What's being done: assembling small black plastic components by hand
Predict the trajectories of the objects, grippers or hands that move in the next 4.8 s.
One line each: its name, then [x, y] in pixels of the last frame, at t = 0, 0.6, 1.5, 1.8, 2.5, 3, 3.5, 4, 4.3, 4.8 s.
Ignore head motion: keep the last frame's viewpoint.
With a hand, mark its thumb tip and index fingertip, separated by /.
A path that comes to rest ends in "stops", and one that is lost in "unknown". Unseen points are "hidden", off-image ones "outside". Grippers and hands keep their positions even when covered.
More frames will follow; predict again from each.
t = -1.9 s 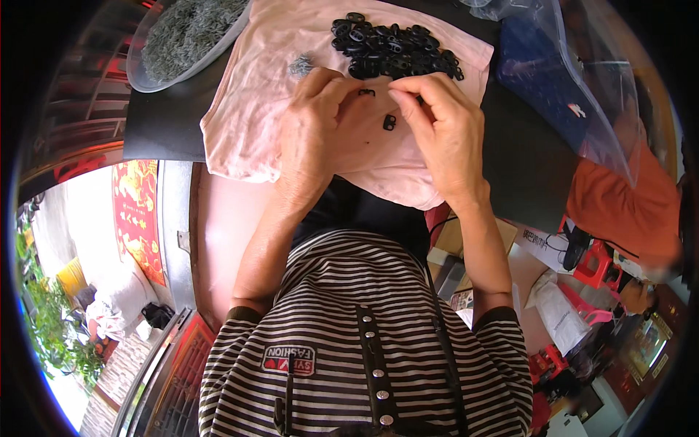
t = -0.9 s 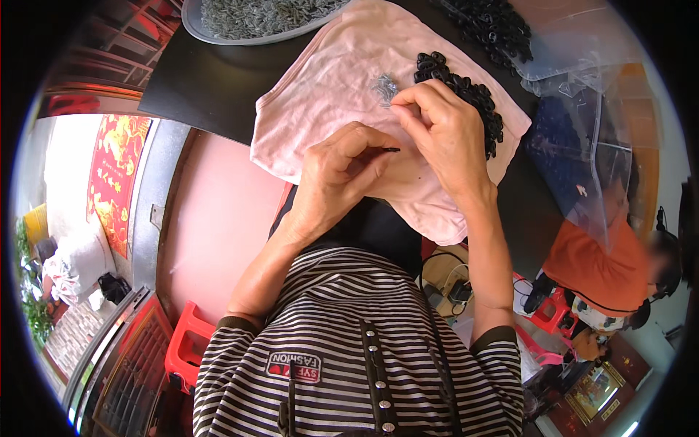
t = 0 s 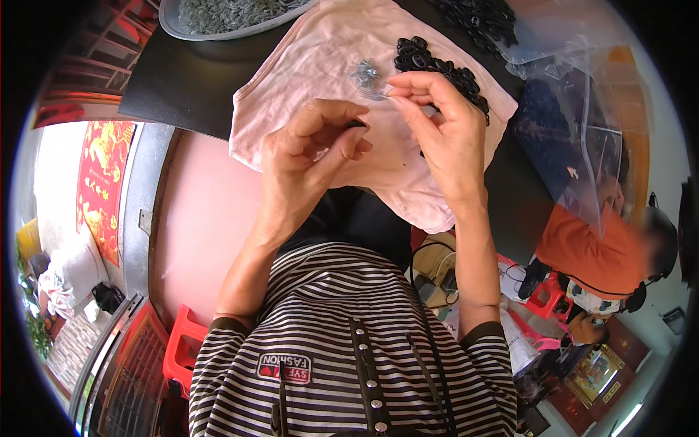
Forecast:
black plastic buckle base: [356, 123] hidden hidden hidden [348, 110] [375, 139] [378, 148] [385, 156] [393, 159] [389, 151]
thin metal wire spring: [383, 93] [380, 104] [379, 103] [379, 101] [387, 110] [396, 133] [397, 156] [397, 157] [400, 162] [399, 151]
left hand: [358, 135]/[363, 123] [369, 116]/[367, 109] [368, 115]/[368, 99] [369, 109]/[361, 100] [357, 119]/[359, 103] [376, 148]/[381, 134] [371, 155]/[376, 136] [379, 160]/[384, 143] [384, 166]/[392, 149] [382, 158]/[386, 144]
right hand: [401, 100]/[396, 80] [396, 110]/[392, 97] [389, 108]/[389, 89] [387, 111]/[391, 89] [397, 118]/[399, 93] [408, 142]/[409, 130] [414, 163]/[412, 150] [407, 166]/[408, 158] [412, 166]/[408, 159] [411, 159]/[413, 150]

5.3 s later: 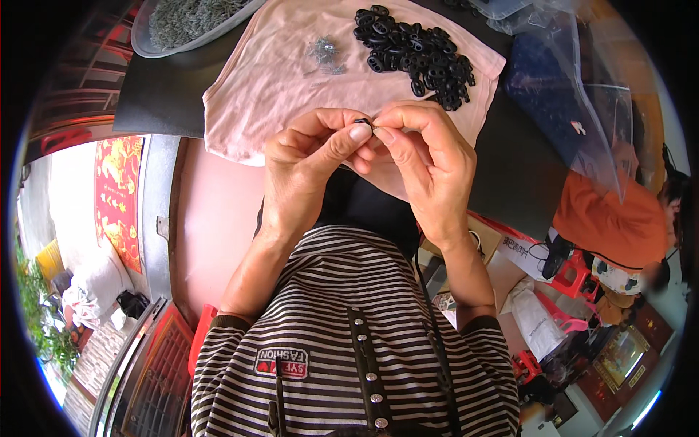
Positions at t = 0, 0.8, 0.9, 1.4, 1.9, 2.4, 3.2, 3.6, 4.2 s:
black plastic buckle base: [362, 122] [353, 103] [353, 104] [344, 101] [341, 113] [339, 117] [354, 116] stops
thin metal wire spring: [371, 123] [366, 104] [367, 105] [359, 99] [356, 112] [353, 116] [369, 115] stops
black oval plastic cap: hidden [372, 67] [370, 71] [378, 90] [375, 105] [378, 109] [383, 102] stops
left hand: [360, 127]/[366, 124] [352, 109]/[353, 104] [350, 110]/[353, 103] [339, 107]/[346, 103] [335, 121]/[340, 114] [330, 123]/[337, 115] [348, 122]/[352, 115] stops
right hand: [385, 130]/[387, 122] [382, 73]/[382, 62] [381, 77]/[379, 68] [395, 93]/[386, 81] [391, 109]/[377, 90] [388, 111]/[383, 93] [398, 104]/[390, 91] [394, 106]/[384, 93] [398, 104]/[384, 92]

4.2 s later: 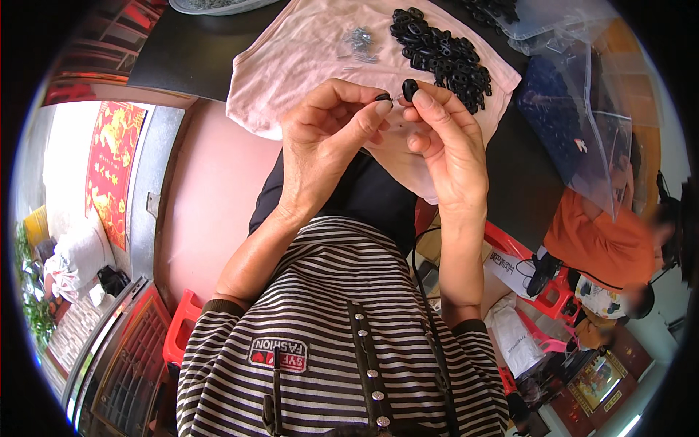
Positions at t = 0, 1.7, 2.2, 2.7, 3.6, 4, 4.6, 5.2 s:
black plastic buckle base: [383, 98] [378, 101] [377, 100] [380, 105] [404, 121] [406, 134] hidden hidden
black oval plastic cap: [411, 90] [404, 93] [393, 97] [389, 103] [409, 119] [411, 132] hidden hidden
left hand: [383, 108]/[380, 101] [378, 111]/[376, 104] [371, 106]/[376, 99] [373, 114]/[380, 104] [385, 126]/[392, 101] [391, 144]/[395, 127] [422, 104]/[431, 86] [371, 79]/[378, 68]
right hand: [428, 97]/[414, 85] [419, 101]/[415, 88] [407, 106]/[404, 88] [402, 117]/[400, 98] [405, 139]/[420, 110] [411, 151]/[422, 124] [565, 126]/[581, 121] [492, 116]/[495, 107]

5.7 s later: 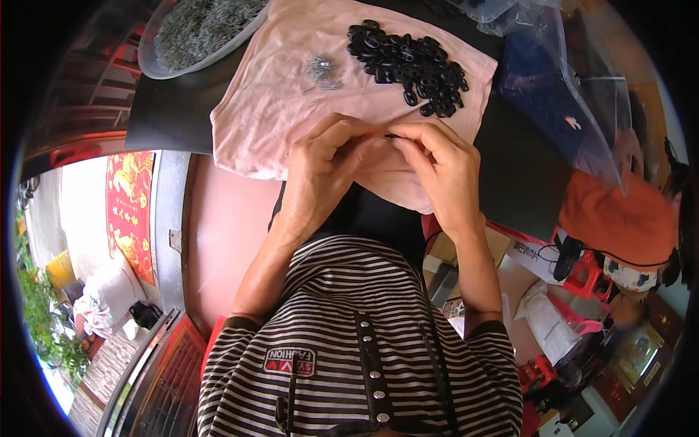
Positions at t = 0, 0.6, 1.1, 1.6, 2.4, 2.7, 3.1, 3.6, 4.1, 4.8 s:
black plastic buckle base: [391, 135] [316, 122] [296, 135] [323, 164] [324, 131] [332, 130] [338, 132] [341, 140] [342, 130] [339, 130]
thin metal wire spring: hidden hidden hidden [357, 171] [335, 127] [341, 125] [348, 129] [350, 142] [354, 133] [352, 131]
black oval plastic cap: [411, 97] [411, 97] [411, 97] [411, 97] [411, 97] [411, 97] [411, 97] [411, 97] [411, 97] [398, 115]
left hand: [372, 146]/[374, 130] [310, 128]/[318, 123] [289, 137]/[299, 124] [314, 165]/[325, 144] [315, 134]/[330, 124] [325, 137]/[336, 123] [329, 136]/[341, 123] [337, 144]/[346, 137] [338, 132]/[345, 129] [334, 132]/[341, 127]
right hand: [401, 144]/[401, 132] [350, 124]/[343, 104] [334, 107]/[333, 104] [372, 163]/[372, 155] [351, 127]/[346, 117] [354, 129]/[352, 117] [365, 129]/[361, 115] [361, 144]/[363, 134] [428, 106]/[426, 92] [415, 122]/[416, 109]

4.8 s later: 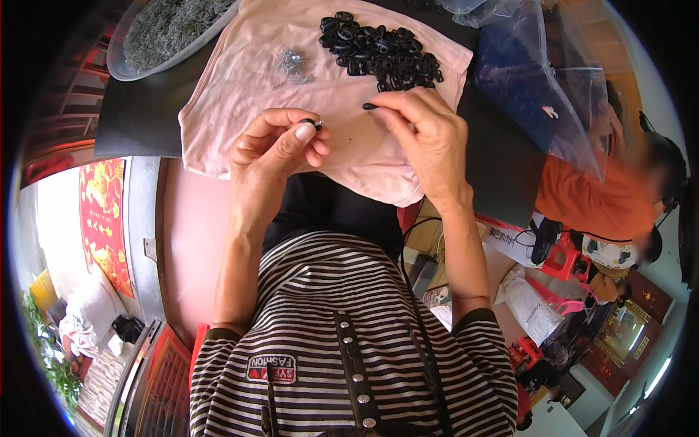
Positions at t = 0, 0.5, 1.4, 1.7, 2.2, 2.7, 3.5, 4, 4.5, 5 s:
black plastic buckle base: [310, 123] [329, 190] [336, 133] [336, 132] [336, 132] [338, 134] [339, 133] [359, 140] [371, 193] [392, 199]
thin metal wire spring: [323, 123] [341, 191] [350, 133] [348, 131] hidden hidden hidden hidden hidden hidden
black oval plastic cap: [370, 106] [371, 118] [368, 129] [356, 132] [346, 134] [348, 134] [343, 131] [364, 139] [379, 191] [400, 197]
left hand: [305, 126]/[312, 120] [324, 193]/[330, 183] [333, 139]/[339, 128] [332, 141]/[338, 130] [330, 143]/[338, 128] [332, 142]/[338, 128] [325, 135]/[337, 132] [343, 153]/[344, 116] [360, 215]/[364, 176] [379, 210]/[386, 194]
right hand: [388, 112]/[389, 99] [375, 127]/[388, 109] [381, 135]/[376, 114] [372, 139]/[363, 114] [361, 141]/[354, 116] [365, 142]/[361, 117] [352, 144]/[348, 115] [360, 158]/[367, 122] [366, 217]/[378, 163] [383, 216]/[393, 179]

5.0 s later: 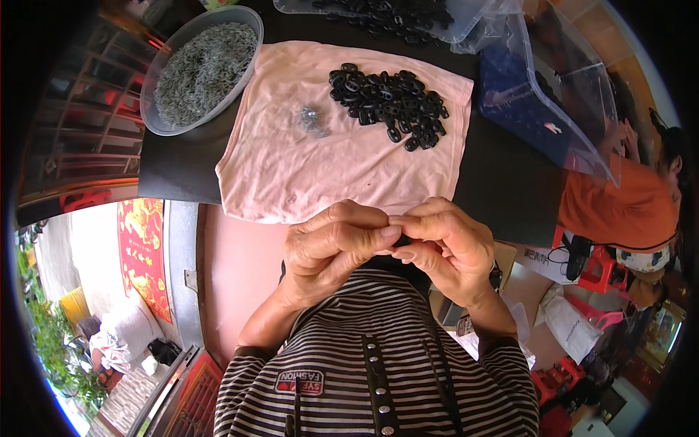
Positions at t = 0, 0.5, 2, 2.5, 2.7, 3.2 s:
black oval plastic cap: [402, 239] [615, 126] hidden hidden hidden hidden
black plastic buckle base: hidden hidden [373, 119] [344, 176] [326, 177] [346, 183]
left hand: [388, 250]/[392, 237] [367, 197]/[368, 181] [360, 199]/[363, 188] [334, 182]/[340, 169] [322, 181]/[328, 172] [339, 187]/[345, 177]
right hand: [393, 255]/[397, 224] [610, 132]/[616, 118] [382, 126]/[385, 122] [360, 180]/[358, 178] [356, 159]/[356, 155] [308, 137]/[303, 131]

